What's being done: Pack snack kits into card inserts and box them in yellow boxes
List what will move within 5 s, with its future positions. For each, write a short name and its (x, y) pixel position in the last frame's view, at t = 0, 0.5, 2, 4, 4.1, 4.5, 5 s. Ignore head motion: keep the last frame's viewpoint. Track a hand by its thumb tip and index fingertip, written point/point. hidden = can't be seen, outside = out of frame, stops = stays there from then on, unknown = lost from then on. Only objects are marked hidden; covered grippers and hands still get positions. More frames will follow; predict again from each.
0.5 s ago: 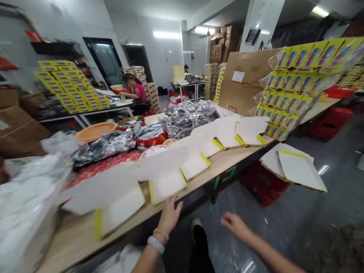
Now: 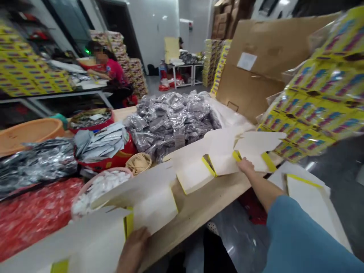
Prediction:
white and yellow folding box: (28, 264) (28, 264) outside outside stops
white and yellow folding box: (96, 243) (84, 264) (110, 257) stops
white and yellow folding box: (151, 205) (150, 215) (162, 226) hidden hidden hidden hidden
white and yellow folding box: (192, 170) (192, 170) (190, 201) hidden hidden hidden hidden
white and yellow folding box: (223, 157) (221, 170) (209, 177) hidden hidden hidden hidden
white and yellow folding box: (255, 154) (246, 161) hidden hidden hidden hidden hidden
left hand: (142, 241)/(151, 233) (133, 246)/(137, 244) outside unknown
right hand: (237, 163)/(242, 161) (234, 168)/(233, 164) (175, 213)/(176, 215) unknown

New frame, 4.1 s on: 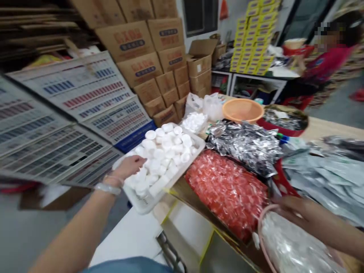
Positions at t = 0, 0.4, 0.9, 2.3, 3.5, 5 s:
stack of white plastic cups: hidden (159, 184) (161, 174) outside outside outside
small white plastic cup: hidden hidden hidden hidden outside (179, 227)
left hand: (146, 161)/(144, 166) (156, 198)/(158, 192) (165, 180)/(171, 173) outside outside outside

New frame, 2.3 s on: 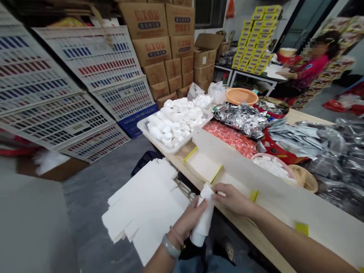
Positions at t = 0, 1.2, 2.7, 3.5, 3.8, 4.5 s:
stack of white plastic cups: (202, 216) (177, 229) (213, 240) (211, 230) (231, 245) (253, 257)
small white plastic cup: hidden (188, 205) (188, 167) stops
small white plastic cup: hidden hidden (221, 220) (214, 186) stops
small white plastic cup: hidden hidden hidden hidden (236, 229) (255, 215)
left hand: (207, 200)/(207, 202) (179, 206)/(187, 215) (217, 215)/(226, 233) (210, 203)/(222, 221) (233, 216)/(243, 240) (255, 240)/(266, 258)
right hand: (212, 194)/(212, 198) (176, 197)/(185, 204) (223, 227)/(225, 238) (212, 190)/(215, 191) (240, 229)/(240, 236) (261, 220)/(257, 221)

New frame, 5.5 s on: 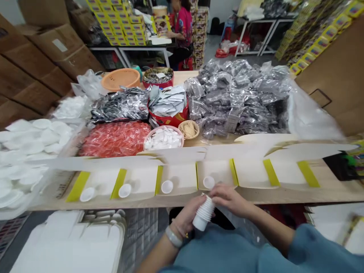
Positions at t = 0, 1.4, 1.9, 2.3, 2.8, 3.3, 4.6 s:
stack of white plastic cups: (204, 214) (245, 215) hidden hidden hidden hidden hidden
small white plastic cup: (209, 200) (256, 177) hidden hidden hidden hidden hidden
left hand: (206, 195)/(212, 200) (248, 199)/(250, 206) unknown
right hand: (211, 194)/(210, 196) (287, 179)/(288, 183) unknown

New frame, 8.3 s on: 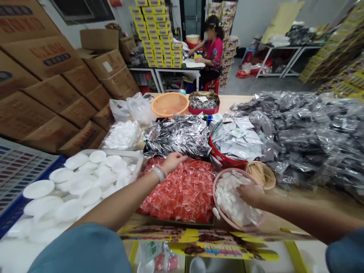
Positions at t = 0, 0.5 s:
left hand: (190, 158)/(184, 162) (190, 171)/(185, 178)

